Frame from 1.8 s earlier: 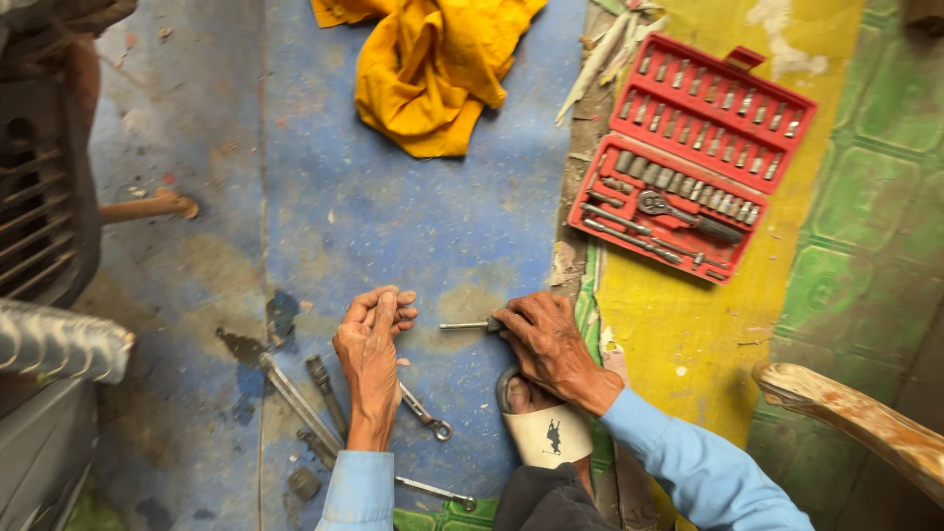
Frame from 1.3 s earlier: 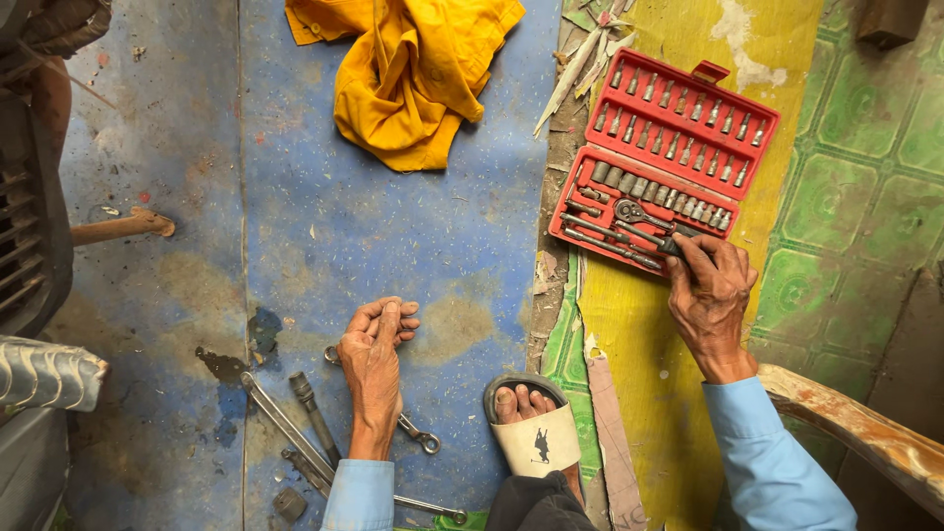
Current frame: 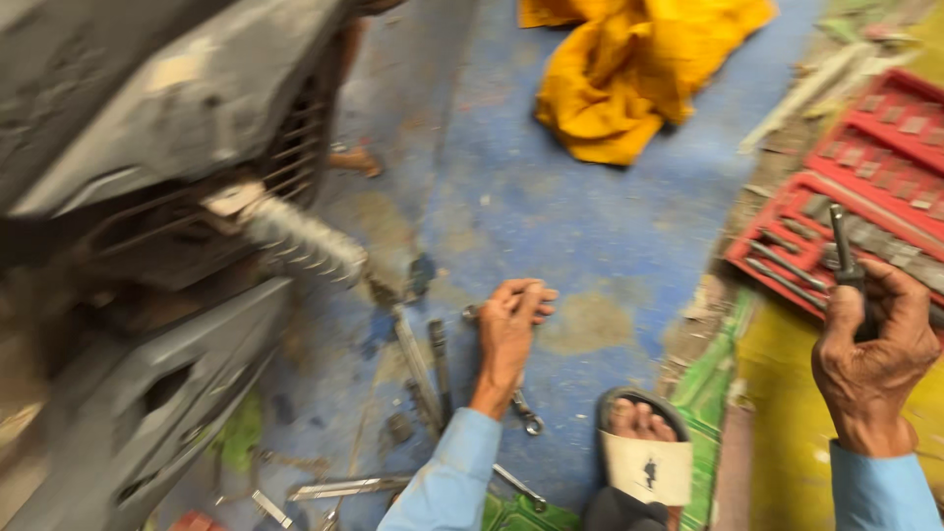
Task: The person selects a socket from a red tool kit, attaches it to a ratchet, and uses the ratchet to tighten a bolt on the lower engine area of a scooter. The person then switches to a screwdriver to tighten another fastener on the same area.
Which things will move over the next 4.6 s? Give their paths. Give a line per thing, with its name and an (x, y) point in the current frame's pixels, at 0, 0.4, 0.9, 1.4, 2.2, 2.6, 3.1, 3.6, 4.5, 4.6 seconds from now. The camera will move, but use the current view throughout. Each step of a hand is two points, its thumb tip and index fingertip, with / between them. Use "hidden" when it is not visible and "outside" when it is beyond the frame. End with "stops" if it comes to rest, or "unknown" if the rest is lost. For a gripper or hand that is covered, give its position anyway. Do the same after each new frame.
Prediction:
black-handled socket driver: (848, 265) (662, 291) (862, 299) (866, 249) (885, 246) (880, 243) (890, 240) (896, 241) (644, 277) (652, 277)
steel socket: (861, 233) (861, 233) (861, 233) hidden hidden hidden hidden hidden (614, 302) (572, 286)
left hand: (536, 286)/(541, 283) (521, 283)/(527, 282) (524, 284)/(529, 283) (526, 284)/(531, 283) (529, 285)/(535, 283) (527, 287)/(532, 285) (531, 289)/(537, 287) (535, 290)/(541, 288) (604, 312)/(613, 296) (562, 283)/(576, 276)
right hand: (842, 290)/(859, 279) (662, 299)/(670, 274) (832, 290)/(859, 275) (855, 251)/(874, 223) (867, 248)/(881, 229) (860, 247)/(874, 228) (867, 244)/(875, 238) (868, 246)/(879, 246) (623, 302)/(631, 287) (628, 301)/(635, 279)

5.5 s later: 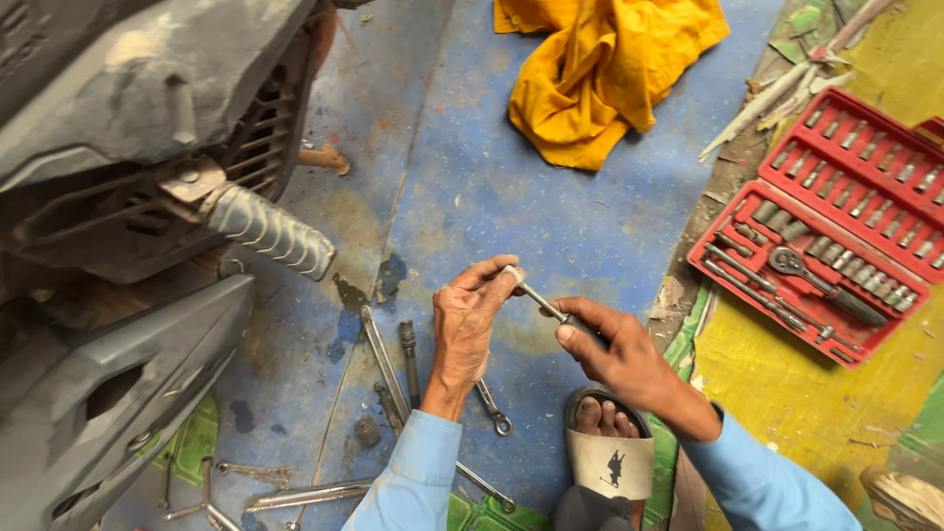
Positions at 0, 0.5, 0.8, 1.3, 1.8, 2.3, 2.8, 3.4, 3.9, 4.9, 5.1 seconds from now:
black-handled socket driver: (566, 319) (477, 295) (348, 293) (304, 276) (285, 271) (286, 269) (291, 271) (296, 273) (393, 303) (648, 358) (641, 355)
steel socket: (515, 280) (413, 240) (274, 250) (238, 248) hidden hidden hidden hidden (328, 260) (617, 340) (605, 336)
left hand: (509, 278)/(513, 260) (411, 248)/(411, 226) (286, 263)/(286, 243) (282, 276)/(259, 241) (265, 298)/(264, 265) (266, 306)/(278, 272) (266, 298)/(279, 266) (258, 271)/(243, 245) (307, 264)/(333, 253) (616, 324)/(610, 327) (603, 319)/(602, 322)
right hand: (563, 334)/(550, 314) (476, 309)/(479, 280) (367, 318)/(373, 300) (320, 295)/(323, 270) (300, 295)/(316, 280) (286, 293)/(312, 278) (293, 293)/(317, 285) (310, 279)/(314, 306) (396, 319)/(404, 316) (628, 341)/(634, 347) (616, 336)/(625, 348)

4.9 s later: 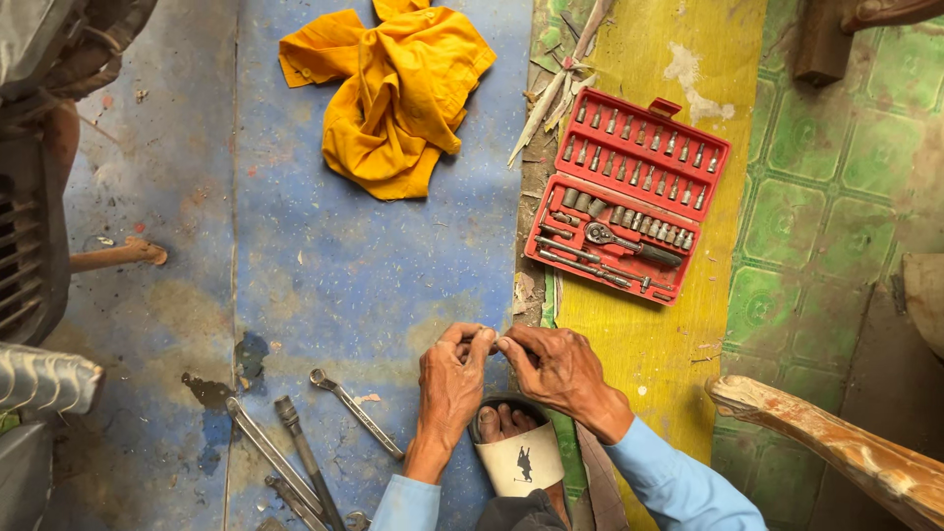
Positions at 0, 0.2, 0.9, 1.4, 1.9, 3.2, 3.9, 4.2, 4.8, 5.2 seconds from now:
black-handled socket driver: (522, 351) (515, 352) (485, 358) (502, 360) (636, 225) (645, 213) (569, 269) (456, 309) (389, 353) (350, 365)
steel socket: (493, 344) (482, 343) (479, 355) (476, 363) (610, 216) stops
steel socket: (617, 214) (617, 214) (617, 214) (617, 214) hidden (622, 217) (522, 269) (413, 316) (320, 335) (267, 354)
left hand: (487, 330)/(485, 334) (474, 329)/(476, 332) (436, 330)/(440, 332) (481, 352)/(477, 360) (457, 343)/(454, 339) (456, 346)/(455, 341) (492, 317)/(471, 287) (406, 298)/(416, 292) (313, 331)/(326, 320) (270, 349)/(279, 331)
right hand: (501, 342)/(509, 345) (488, 341)/(501, 349) (462, 351)/(484, 362) (483, 368)/(471, 340) (616, 225)/(623, 216) (630, 222)/(638, 211) (537, 271)/(554, 240) (438, 320)/(442, 276) (376, 368)/(359, 330) (345, 372)/(323, 360)

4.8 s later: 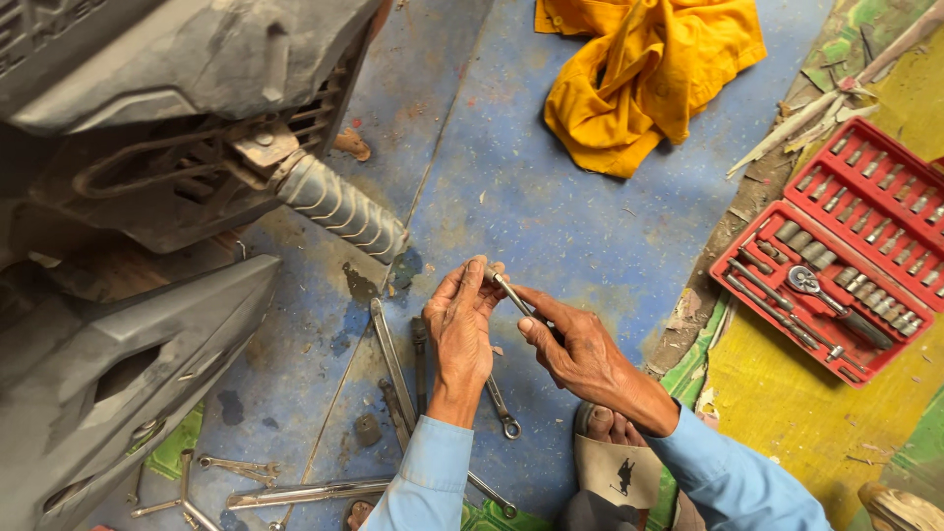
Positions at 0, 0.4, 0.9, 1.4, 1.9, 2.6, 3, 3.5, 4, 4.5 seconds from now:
black-handled socket driver: (535, 316) (500, 312) (461, 316) (343, 275) (318, 251) (307, 244) (305, 250) (310, 249) (319, 246) (358, 238)
steel socket: (491, 274) (449, 273) (387, 268) (257, 238) hidden hidden hidden hidden hidden hidden
left hand: (472, 268)/(482, 262) (439, 270)/(447, 257) (385, 269)/(391, 258) (304, 269)/(269, 238) (193, 263)/(194, 217) (182, 232)/(199, 196) (151, 211)/(175, 170) (162, 223)/(181, 192) (173, 232)/(191, 205) (303, 211)/(256, 184)
right hand: (521, 324)/(512, 283) (497, 317)/(474, 298) (462, 308)/(444, 299) (352, 282)/(335, 263) (324, 257)/(311, 244) (305, 246)/(299, 233) (305, 248)/(305, 243) (294, 251)/(313, 240) (301, 247)/(323, 242) (342, 213)/(340, 229)

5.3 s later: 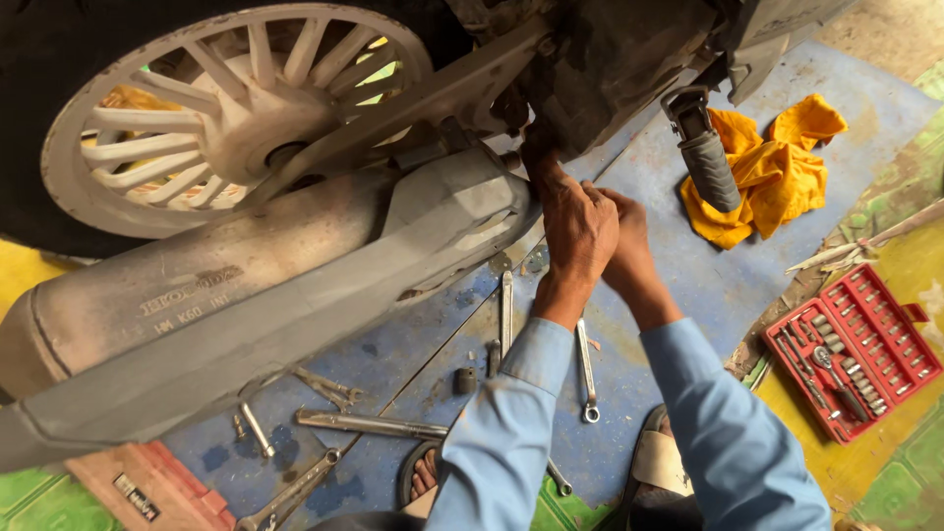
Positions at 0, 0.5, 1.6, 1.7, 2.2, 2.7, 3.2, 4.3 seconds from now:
black-handled socket driver: (555, 208) (551, 204) (539, 195) (537, 197) (556, 224) (647, 169) (643, 154) (651, 136)
steel socket: hidden hidden hidden hidden (526, 173) (640, 111) (628, 104) hidden
left hand: (586, 183)/(545, 146) (537, 154)/(501, 111) (563, 151)/(520, 117) (564, 151)/(519, 117) (564, 150)/(526, 115) (550, 152)/(525, 119) (550, 150)/(526, 112) (554, 153)/(527, 112)
right hand: (578, 207)/(581, 204) (563, 191)/(562, 205) (530, 199)/(531, 209) (523, 205)/(535, 209) (546, 230)/(551, 231) (639, 170)/(640, 174) (637, 156)/(632, 165) (660, 119)/(638, 137)

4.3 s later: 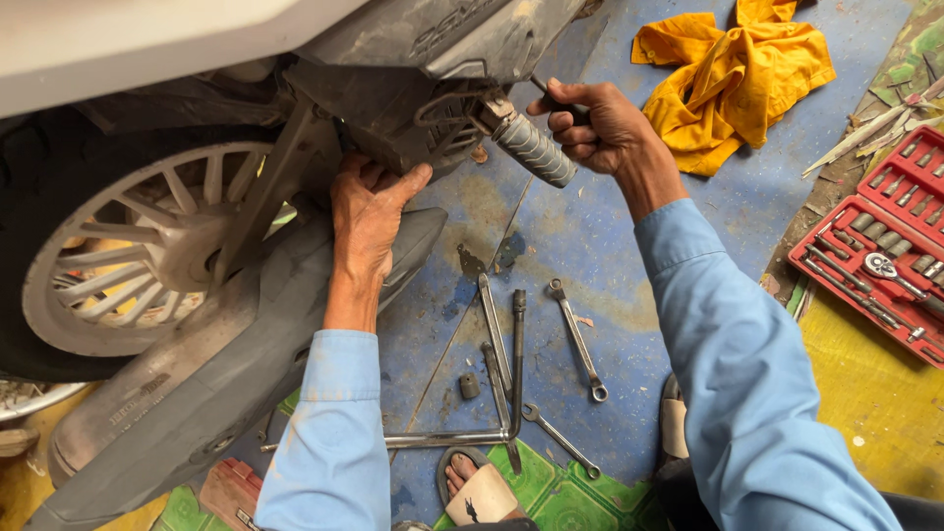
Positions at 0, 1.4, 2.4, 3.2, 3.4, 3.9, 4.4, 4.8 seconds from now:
black-handled socket driver: (552, 100) (551, 97) (550, 88) (554, 94) (553, 93) (563, 101) (580, 88) (547, 85)
steel socket: hidden hidden hidden hidden hidden hidden (594, 38) (565, 35)
left hand: (428, 172)/(400, 141) (428, 171)/(395, 135) (429, 155)/(368, 121) (429, 154)/(351, 123) (429, 154)/(349, 123) (427, 154)/(350, 126) (424, 155)/(346, 121) (418, 157)/(340, 123)
right hand: (553, 81)/(539, 107) (539, 100)/(565, 85) (544, 83)/(556, 98) (535, 96)/(567, 86) (538, 94)/(563, 87) (548, 111)/(580, 90) (546, 77)/(537, 87) (521, 54)/(504, 54)

